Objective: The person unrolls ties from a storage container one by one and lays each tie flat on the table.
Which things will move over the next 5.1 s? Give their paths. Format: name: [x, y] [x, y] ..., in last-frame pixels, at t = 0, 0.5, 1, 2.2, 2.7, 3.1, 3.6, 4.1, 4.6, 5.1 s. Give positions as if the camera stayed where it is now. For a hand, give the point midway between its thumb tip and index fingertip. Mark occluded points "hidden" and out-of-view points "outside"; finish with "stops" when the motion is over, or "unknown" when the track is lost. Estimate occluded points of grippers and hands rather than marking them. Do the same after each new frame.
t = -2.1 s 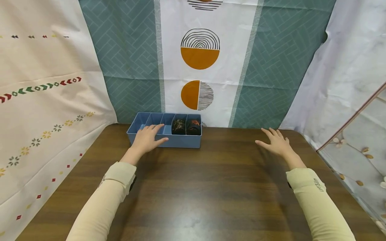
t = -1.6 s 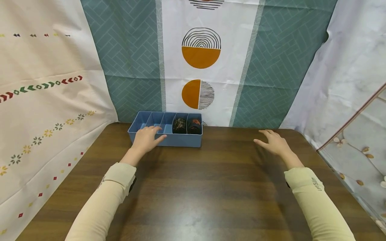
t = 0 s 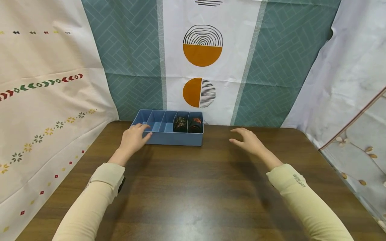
left hand: [148, 131] [143, 131] [145, 124] [165, 124] stops
right hand: [229, 136] [221, 135] [211, 135] [186, 135] [185, 131] [183, 127] [177, 124] [175, 125] [175, 126] [177, 127]

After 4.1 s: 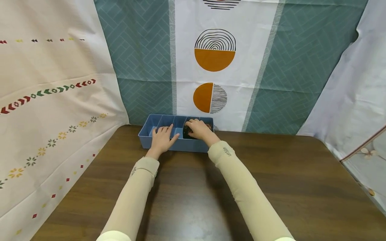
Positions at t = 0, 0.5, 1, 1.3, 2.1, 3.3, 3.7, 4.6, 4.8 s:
dark floral patterned tie: [188, 131] [188, 131] [187, 131] [187, 131] [188, 131] [189, 131] [190, 130] [199, 128] [199, 129]
right hand: [184, 130] [185, 132] [187, 132] [186, 131] [185, 132] [186, 130] [187, 129] [196, 125] [198, 127]

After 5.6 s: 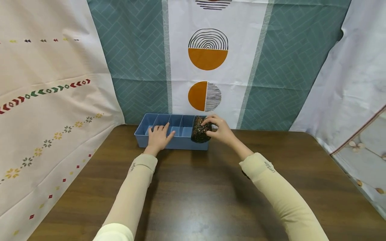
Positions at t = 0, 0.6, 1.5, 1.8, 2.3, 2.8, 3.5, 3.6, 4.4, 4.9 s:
dark floral patterned tie: [201, 130] [205, 136] [209, 149] [209, 154] [210, 162] [210, 165] [210, 166] stops
left hand: [170, 127] [171, 127] [196, 138] [202, 147] [206, 157] [206, 161] [204, 161] [204, 161] [200, 165] [194, 169]
right hand: [202, 128] [207, 135] [211, 148] [211, 153] [211, 159] [212, 163] stops

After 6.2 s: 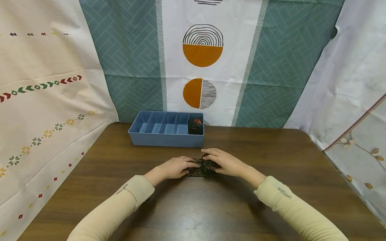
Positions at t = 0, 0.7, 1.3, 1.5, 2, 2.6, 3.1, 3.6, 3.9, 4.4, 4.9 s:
left hand: [192, 170] [193, 170] [190, 170] [190, 170] [188, 171] [186, 171] [184, 171] [184, 171] [190, 170] [198, 171] [198, 172]
right hand: [206, 165] [210, 166] [209, 167] [210, 167] [212, 167] [212, 167] [212, 167] [211, 165] [210, 166] [213, 167] [215, 167]

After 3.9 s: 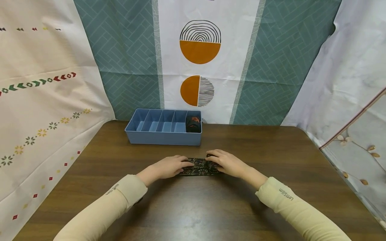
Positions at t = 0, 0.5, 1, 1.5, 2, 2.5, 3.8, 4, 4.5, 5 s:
left hand: [188, 169] [196, 170] [196, 170] stops
right hand: [208, 164] [211, 165] [212, 166] [214, 166] stops

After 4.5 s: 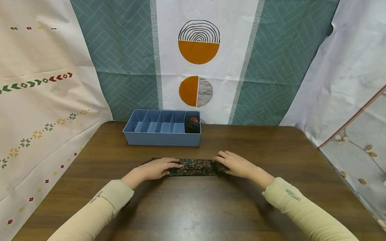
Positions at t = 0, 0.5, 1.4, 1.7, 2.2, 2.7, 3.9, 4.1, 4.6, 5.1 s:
dark floral patterned tie: [188, 167] [188, 167] [178, 162] [178, 163] [178, 162] [178, 162] [176, 162] [175, 162] [198, 170] [196, 172]
left hand: [174, 170] [176, 169] [206, 170] [205, 170] [205, 171] [205, 170] [200, 170] [200, 170] [197, 170] [195, 171]
right hand: [216, 166] [216, 166] [218, 167] [220, 167] [221, 167] [222, 168] [227, 168] [229, 168] stops

